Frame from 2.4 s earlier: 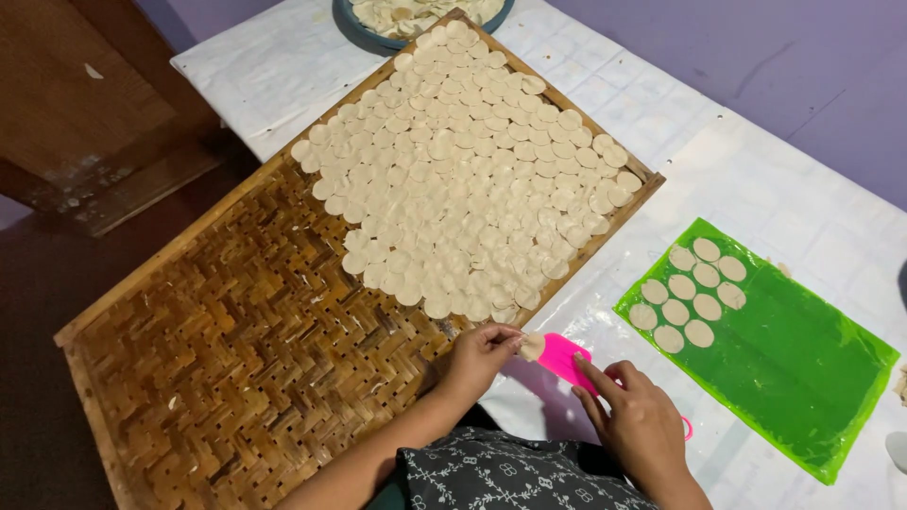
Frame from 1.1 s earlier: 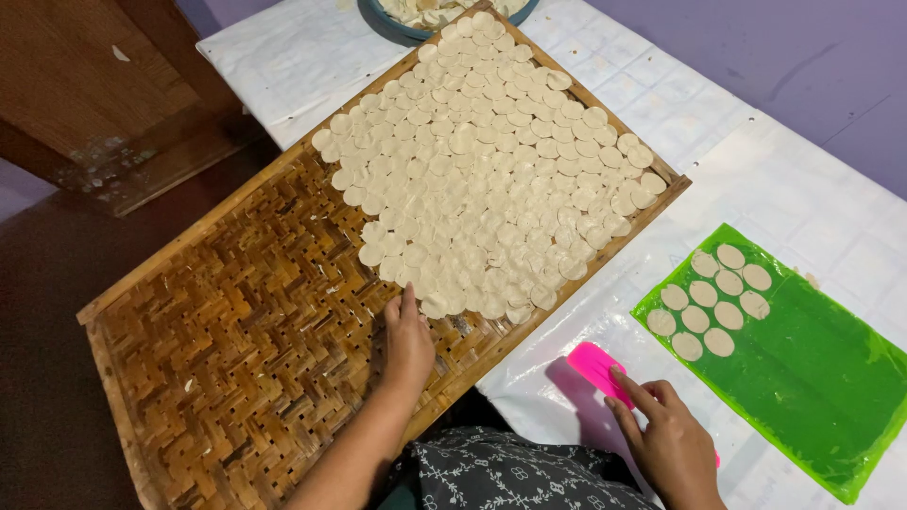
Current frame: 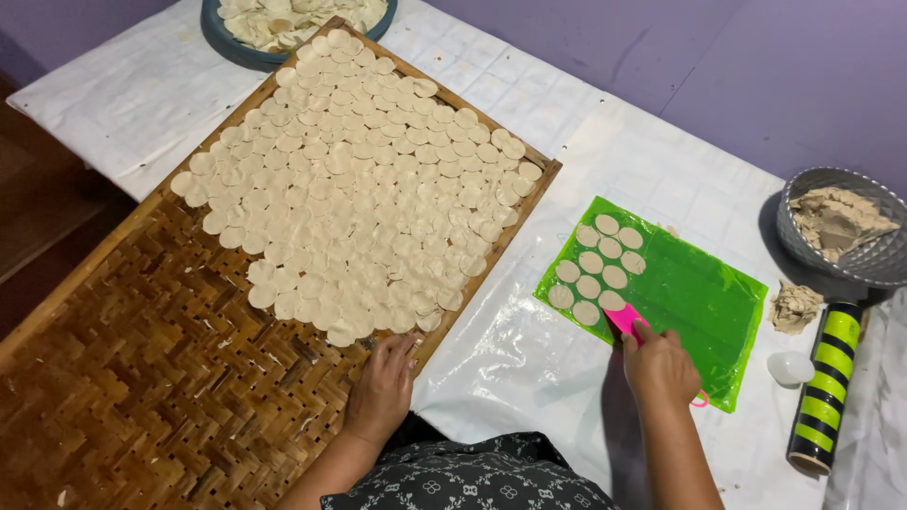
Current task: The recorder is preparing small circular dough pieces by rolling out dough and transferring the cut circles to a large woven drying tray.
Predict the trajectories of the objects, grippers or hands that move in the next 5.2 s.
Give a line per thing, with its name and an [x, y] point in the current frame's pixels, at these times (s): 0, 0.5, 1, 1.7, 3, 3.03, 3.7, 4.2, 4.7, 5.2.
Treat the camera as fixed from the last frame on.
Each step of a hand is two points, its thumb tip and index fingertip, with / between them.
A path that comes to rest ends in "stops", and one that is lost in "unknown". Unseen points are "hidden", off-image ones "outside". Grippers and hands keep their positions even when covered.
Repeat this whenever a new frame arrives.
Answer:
pink plastic spatula: [629, 323] [503, 354] [477, 361] [509, 350] [654, 283] [652, 284] [607, 281] [485, 346] [498, 341] [507, 339]
flat dough circle: [611, 300] [470, 347] [437, 351] [325, 335] [304, 343] stops
flat dough circle: [633, 262] [633, 262] [633, 262] [633, 262] [633, 262] [633, 262] [586, 261] [451, 339] [361, 339] [288, 335]
left hand: [411, 362]/[413, 335] [433, 337]/[452, 339] [428, 346]/[428, 342] [314, 332]/[314, 326] [402, 360]/[404, 341] [402, 360]/[403, 341] [405, 339]/[412, 327] [440, 334]/[448, 329] [365, 337]/[364, 331] [282, 334]/[280, 329]
right hand: [627, 338]/[636, 325] [526, 380]/[516, 352] [497, 384]/[488, 358] [525, 376]/[523, 351] [653, 295]/[661, 289] [652, 295]/[659, 289] [607, 303]/[613, 281] [501, 371]/[494, 342] [513, 366]/[510, 341] [521, 365]/[518, 338]

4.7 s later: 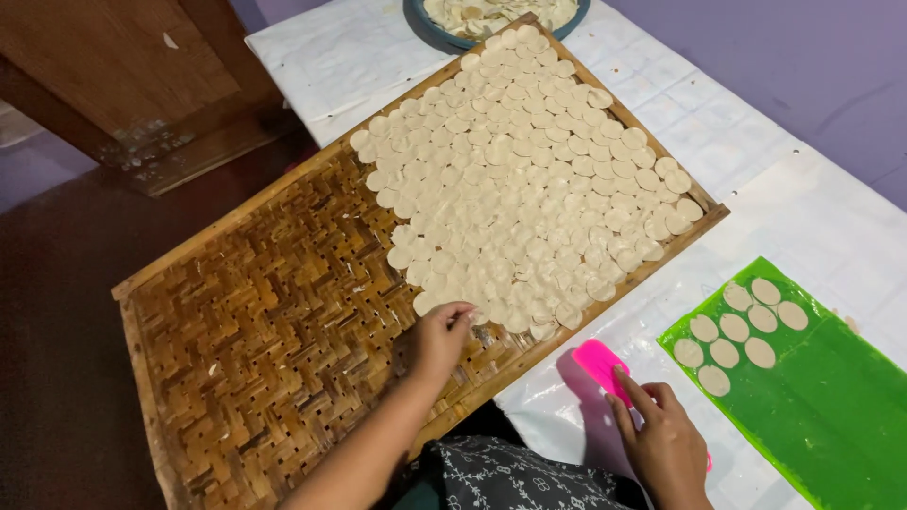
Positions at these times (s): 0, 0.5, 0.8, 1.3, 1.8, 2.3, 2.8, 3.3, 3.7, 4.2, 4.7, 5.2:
pink plastic spatula: [605, 370] [615, 371] [622, 376] [746, 402] [776, 393] [770, 382] [587, 382] [581, 383] [588, 386] [736, 410] [734, 419] [739, 411]
flat dough circle: [475, 316] [412, 289] stops
flat dough circle: [760, 353] [760, 353] [760, 353] [760, 353] [760, 353] [764, 353] [559, 363] [505, 340] [493, 330] [503, 324] stops
left hand: [473, 315]/[473, 310] [403, 285]/[402, 280] [400, 288]/[393, 273] [506, 333]/[509, 314] [537, 367]/[543, 351] [532, 358]/[539, 347] [536, 354]/[544, 359] [497, 341]/[497, 335] [476, 326]/[475, 319] [491, 332]/[495, 314] [529, 367]/[538, 352] [528, 356]/[534, 342]
right hand: [613, 401]/[617, 375] [621, 403]/[627, 376] [628, 409]/[634, 381] [739, 423]/[760, 411] [768, 409]/[780, 404] [754, 401]/[775, 388] [599, 413]/[598, 381] [591, 411]/[592, 386] [597, 413]/[601, 390] [730, 435]/[750, 421] [730, 440]/[743, 429] [732, 432]/[750, 420]

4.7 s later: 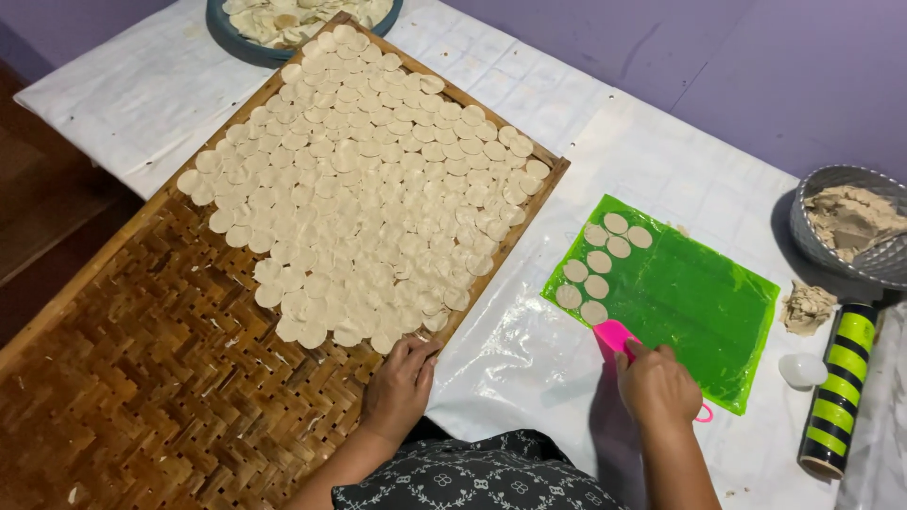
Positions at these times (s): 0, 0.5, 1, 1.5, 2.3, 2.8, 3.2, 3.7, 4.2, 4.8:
pink plastic spatula: [618, 339] [619, 330] [519, 353] [507, 359] [523, 357] [624, 336] [623, 319] [621, 302] [476, 349] [492, 335]
flat dough circle: [594, 313] [598, 310] [485, 343] [436, 347] [426, 336] stops
flat dough circle: [597, 286] [597, 286] [597, 286] [597, 286] [597, 286] [597, 286] [597, 286] [603, 282] [439, 347] [295, 315]
left hand: [432, 363]/[437, 346] [428, 353]/[431, 337] [461, 332]/[482, 339] [441, 348]/[443, 344] [419, 331]/[423, 324] [419, 327]/[411, 311] [430, 333]/[424, 315] [436, 336]/[437, 316] [438, 333]/[449, 336] [323, 315]/[322, 310]
right hand: [619, 357]/[628, 344] [618, 351]/[629, 334] [535, 381]/[530, 350] [518, 385]/[518, 358] [536, 383]/[536, 357] [629, 359]/[640, 340] [626, 337]/[633, 323] [618, 323]/[630, 308] [497, 375]/[486, 345] [508, 360]/[505, 334]

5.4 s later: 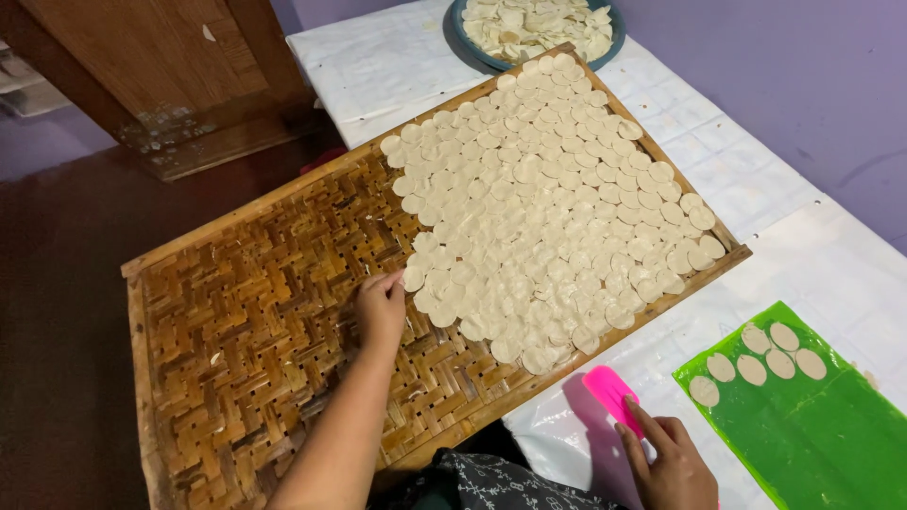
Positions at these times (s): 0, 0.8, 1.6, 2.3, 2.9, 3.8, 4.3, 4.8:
pink plastic spatula: [614, 395] [819, 419] [816, 416] [605, 379] [569, 381] [629, 390] [801, 436] [792, 414]
flat dough circle: [811, 364] [811, 364] [811, 364] [577, 358] [479, 337] hidden hidden hidden
left hand: [400, 281]/[400, 274] [396, 293]/[376, 264] [394, 289]/[376, 261] [520, 330]/[535, 334] [484, 339]/[481, 334] [392, 292]/[390, 270] [396, 288]/[385, 260] [423, 289]/[416, 257]
right hand: [623, 431]/[631, 406] [820, 431]/[838, 443] [810, 430]/[829, 429] [618, 411]/[623, 378] [582, 414]/[583, 386] [638, 423]/[644, 399] [801, 451]/[817, 448] [790, 430]/[801, 428]

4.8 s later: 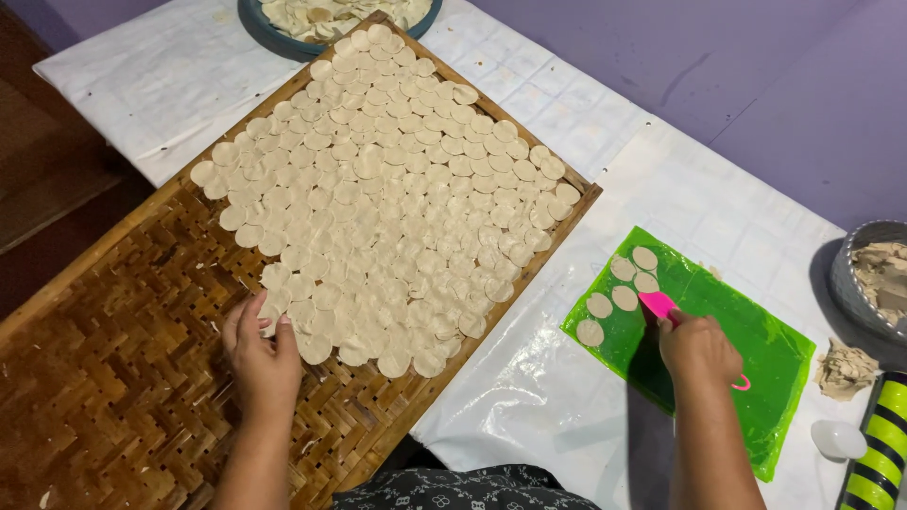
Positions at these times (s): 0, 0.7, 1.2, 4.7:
pink plastic spatula: [660, 306] [496, 339] [465, 353] [558, 307]
large woven drying tray: [276, 307] [276, 307] [276, 307] [304, 281]
flat dough circle: [646, 283] [461, 331] [398, 333] hidden
left hand: [286, 322]/[262, 291] [405, 321]/[437, 324] [401, 331]/[398, 325] [275, 162]/[245, 139]
right hand: [661, 321]/[671, 315] [521, 366]/[515, 334] [487, 380]/[476, 350] [559, 340]/[558, 314]

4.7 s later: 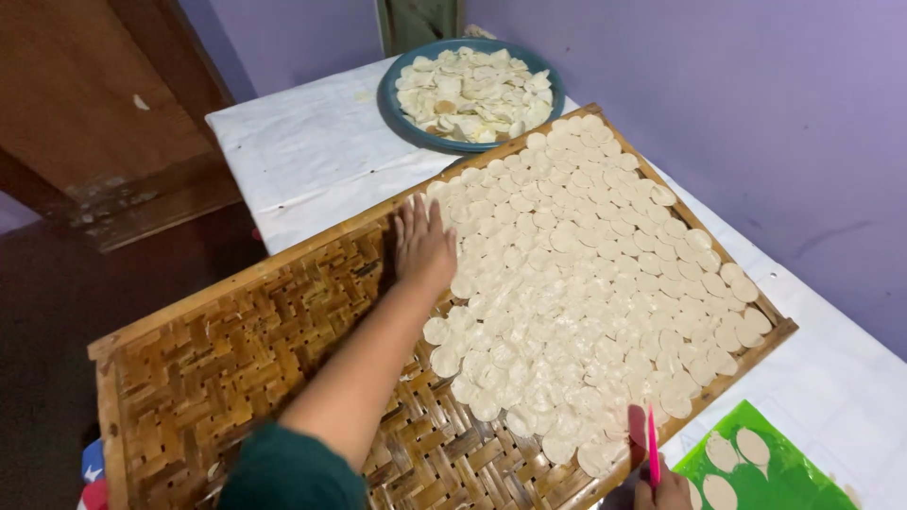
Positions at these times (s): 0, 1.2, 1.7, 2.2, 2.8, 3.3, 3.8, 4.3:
pink plastic spatula: [653, 448] outside outside outside outside outside outside outside
large woven drying tray: [446, 347] [429, 360] stops
flat dough circle: [720, 493] [720, 493] [720, 493] [712, 492] outside [513, 434] [507, 416] [507, 416]
left hand: [454, 231]/[434, 204] outside/[581, 509] outside outside/[579, 490] outside/[564, 505] [503, 436]/[504, 421] [499, 416]/[492, 392] [497, 421]/[493, 417]
right hand: [646, 486]/[651, 456] outside outside outside outside outside outside outside

